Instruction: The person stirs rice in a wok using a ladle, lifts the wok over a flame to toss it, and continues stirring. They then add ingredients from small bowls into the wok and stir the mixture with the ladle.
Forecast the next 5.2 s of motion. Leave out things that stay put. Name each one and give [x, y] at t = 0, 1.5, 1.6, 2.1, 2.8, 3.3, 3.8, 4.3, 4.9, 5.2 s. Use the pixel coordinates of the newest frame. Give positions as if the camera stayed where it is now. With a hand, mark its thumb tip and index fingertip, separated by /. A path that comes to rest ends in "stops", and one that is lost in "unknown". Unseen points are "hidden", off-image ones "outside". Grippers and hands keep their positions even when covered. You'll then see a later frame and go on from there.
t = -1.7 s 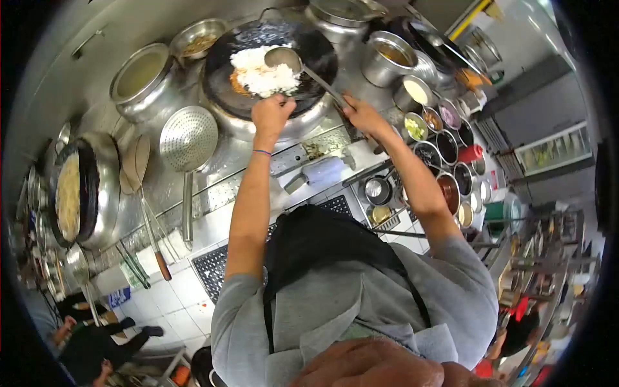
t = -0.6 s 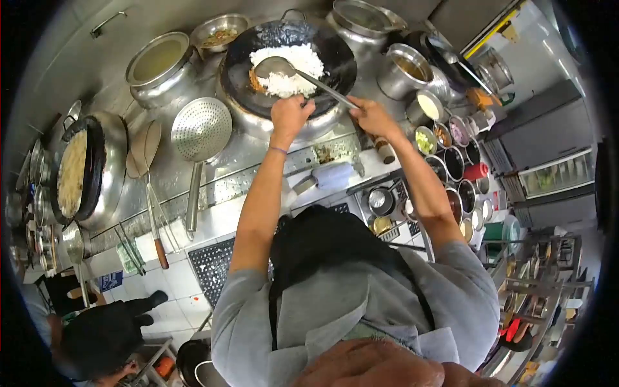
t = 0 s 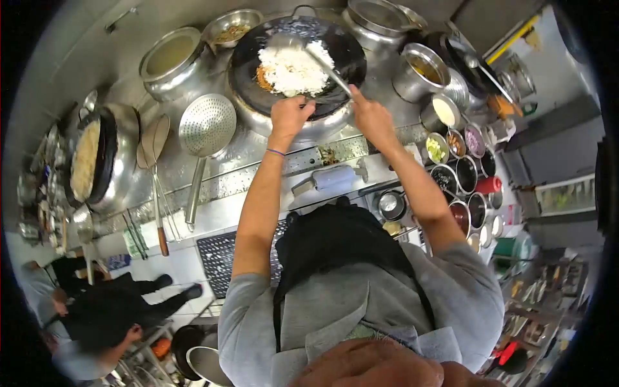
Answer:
black wok with rice: [297, 66] [322, 73] [318, 73] [318, 66] [316, 65] [317, 65] [313, 65] [314, 66] [314, 66] [312, 57]
long steel ladle with dark wooden handle: [325, 68] [410, 93] stops
left hand: [315, 103]/[303, 109] [331, 127]/[324, 139] [328, 125]/[320, 139] [326, 115]/[314, 133] [326, 115]/[313, 132] [326, 114]/[314, 130] [322, 115]/[310, 133] [321, 115]/[312, 131] [337, 122]/[325, 128] [335, 103]/[322, 109]
right hand: [358, 107]/[353, 87] [368, 185]/[370, 184] [370, 186]/[371, 185] [375, 190]/[375, 190] [377, 191]/[378, 191] [377, 191]/[378, 191] [377, 190]/[377, 191] [378, 190]/[377, 191] [361, 200]/[359, 198] [398, 165]/[390, 162]

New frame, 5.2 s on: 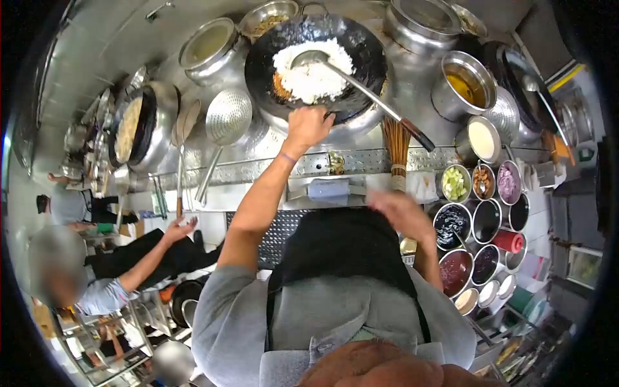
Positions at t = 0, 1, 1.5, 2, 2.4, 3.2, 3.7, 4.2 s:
black wok with rice: [314, 66] [304, 96] [288, 114] [294, 102] [305, 96] [279, 98] [279, 97] [296, 86]
long steel ladle with dark wooden handle: [362, 88] [370, 115] [396, 136] [382, 140] [348, 112] [376, 135] [379, 138] [365, 88]
left hand: [334, 117]/[321, 122] [334, 116]/[329, 123] [332, 128]/[327, 134] [315, 136]/[313, 146] [327, 143]/[321, 155] [310, 114]/[305, 125] [311, 128]/[308, 136] [315, 141]/[310, 152]
right hand: [383, 200]/[375, 194] [419, 157]/[407, 130] [473, 188]/[454, 159] [446, 192]/[432, 162] [400, 160]/[390, 135] [443, 182]/[427, 150] [453, 193]/[440, 161] [404, 159]/[402, 148]

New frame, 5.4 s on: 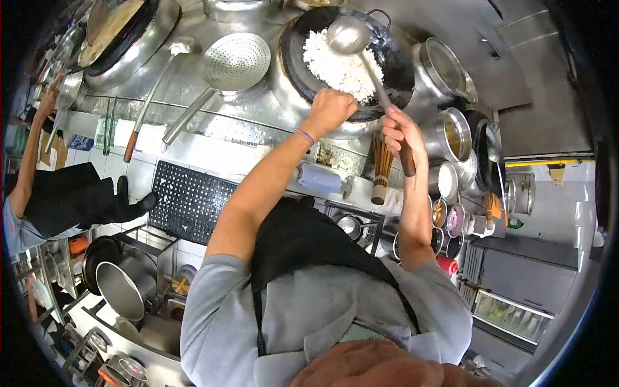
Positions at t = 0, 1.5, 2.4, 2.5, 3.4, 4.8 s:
black wok with rice: [348, 62] [343, 70] [342, 65] [341, 59] [191, 27] [343, 78]
long steel ladle with dark wooden handle: [375, 81] [419, 153] [399, 113] [400, 105] [381, 49] [403, 80]
left hand: [355, 103]/[346, 108] [385, 125]/[370, 126] [347, 119]/[336, 125] [352, 107]/[345, 110] [205, 310]/[287, 334] [331, 147]/[320, 151]
right hand: [392, 108]/[386, 106] [451, 204]/[451, 179] [398, 176]/[406, 149] [428, 174]/[416, 130] [414, 17]/[401, 37] [414, 48]/[407, 74]

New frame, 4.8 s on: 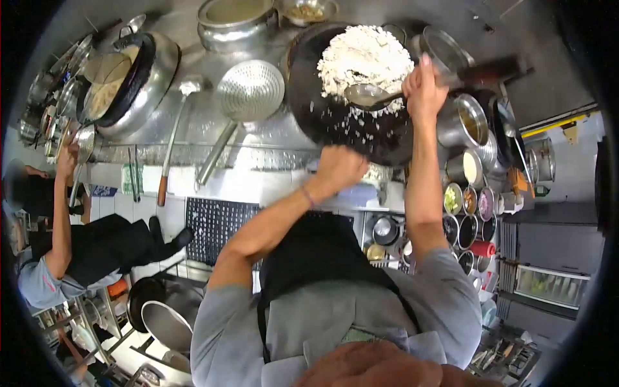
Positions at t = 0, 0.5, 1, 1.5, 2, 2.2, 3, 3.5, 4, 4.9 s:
black wok with rice: [360, 92] [365, 88] [365, 73] [362, 84] [358, 73] [362, 69] [356, 73] [353, 73] [348, 71] [346, 66]
long steel ladle with dark wooden handle: [421, 89] [449, 79] [415, 67] [428, 82] [401, 57] [400, 49] [375, 39] [412, 54] [398, 93] [379, 100]
left hand: [364, 162]/[354, 168] [375, 145]/[365, 152] [380, 113]/[370, 122] [373, 155]/[364, 162] [381, 121]/[370, 125] [380, 119]/[369, 123] [382, 120]/[372, 122] [375, 114]/[366, 116] [386, 121]/[374, 123] [383, 127]/[375, 125]
right hand: [425, 56]/[423, 83] [443, 53]/[442, 73] [412, 44]/[411, 62] [418, 59]/[415, 76] [401, 34]/[399, 47] [397, 27]/[392, 41] [367, 20]/[362, 15] [410, 35]/[406, 37] [377, 111]/[381, 109] [368, 114]/[366, 104]

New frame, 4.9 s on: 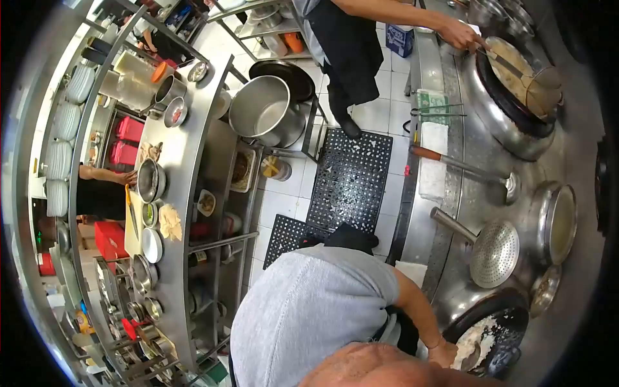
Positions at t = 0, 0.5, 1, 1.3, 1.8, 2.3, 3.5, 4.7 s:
black wok with rice: [488, 342] [487, 346] [485, 353] [482, 356] [465, 370] [463, 366] [474, 359] [474, 359]
long steel ladle with dark wooden handle: [453, 363] outside [474, 362] outside outside outside outside outside
left hand: [433, 371]/[436, 364] [434, 372]/[436, 365] [435, 373]/[438, 364] [439, 372]/[439, 363] outside/[419, 383] [423, 385]/[421, 376] [443, 371]/[441, 363] [442, 370]/[440, 363]
right hand: [445, 353]/[453, 352] outside [446, 372]/[461, 373] outside outside outside outside [434, 385]/outside

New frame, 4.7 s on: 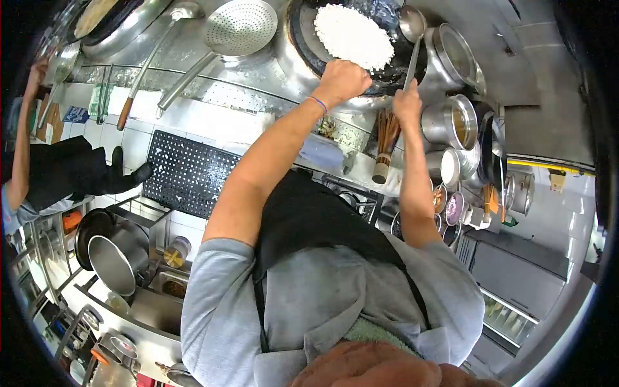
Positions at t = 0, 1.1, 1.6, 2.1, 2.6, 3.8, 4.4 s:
black wok with rice: [358, 37] [362, 57] [362, 48] [364, 45] [363, 46] [376, 36] [378, 38]
long steel ladle with dark wooden handle: [411, 70] [412, 92] [401, 86] [395, 81] [421, 125] [382, 57] [387, 52]
left hand: [368, 78]/[359, 83] [383, 107]/[370, 108] [368, 108]/[356, 112] [359, 111]/[347, 117] [397, 84]/[382, 86] [369, 85]/[352, 83] [369, 83]/[351, 81]
right hand: [402, 89]/[415, 77] [429, 144]/[434, 121] [417, 131]/[419, 111] [406, 134]/[411, 113] [441, 163]/[440, 140] [383, 69]/[385, 77] [381, 70]/[388, 61]

